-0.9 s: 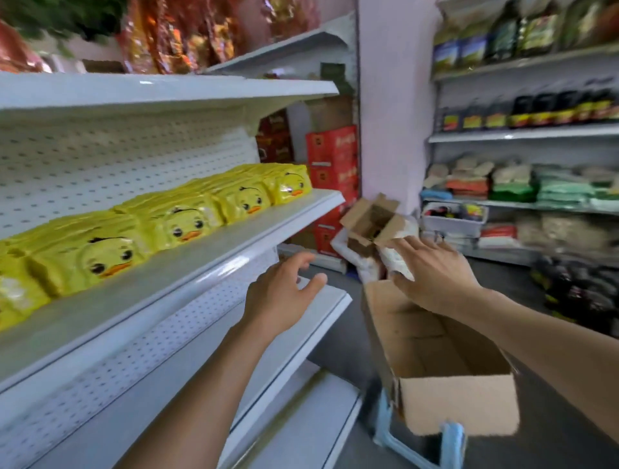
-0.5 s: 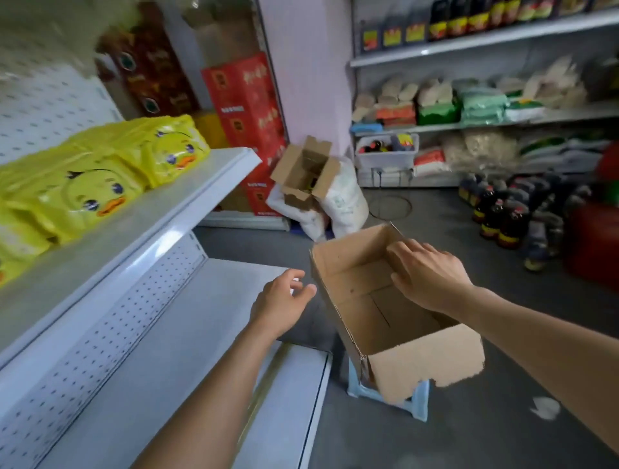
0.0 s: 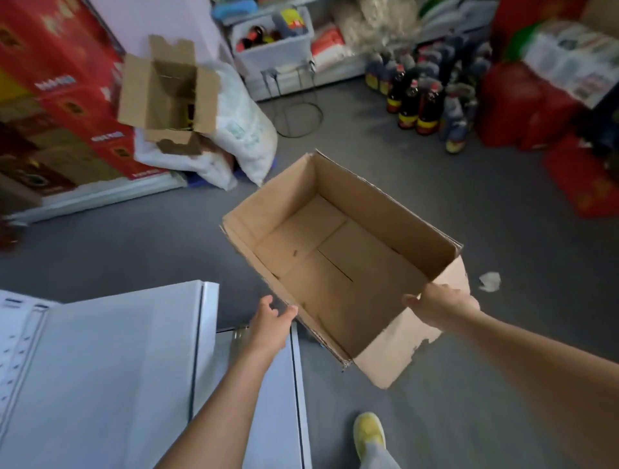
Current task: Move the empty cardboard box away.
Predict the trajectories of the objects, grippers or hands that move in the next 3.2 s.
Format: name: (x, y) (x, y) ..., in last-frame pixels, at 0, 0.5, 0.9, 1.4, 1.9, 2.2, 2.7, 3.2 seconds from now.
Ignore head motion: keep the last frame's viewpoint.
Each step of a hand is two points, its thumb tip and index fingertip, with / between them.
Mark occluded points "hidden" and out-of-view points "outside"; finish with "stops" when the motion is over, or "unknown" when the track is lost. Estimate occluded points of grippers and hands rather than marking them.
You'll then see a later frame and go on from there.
empty brown cardboard box: (343, 261) (336, 256) (445, 251) outside hidden hidden hidden outside
left hand: (295, 305)/(271, 295) (300, 304)/(296, 298) (403, 303)/(384, 291) outside outside unknown
right hand: (408, 290)/(429, 308) (421, 310)/(418, 308) (594, 338)/(586, 336) outside unknown

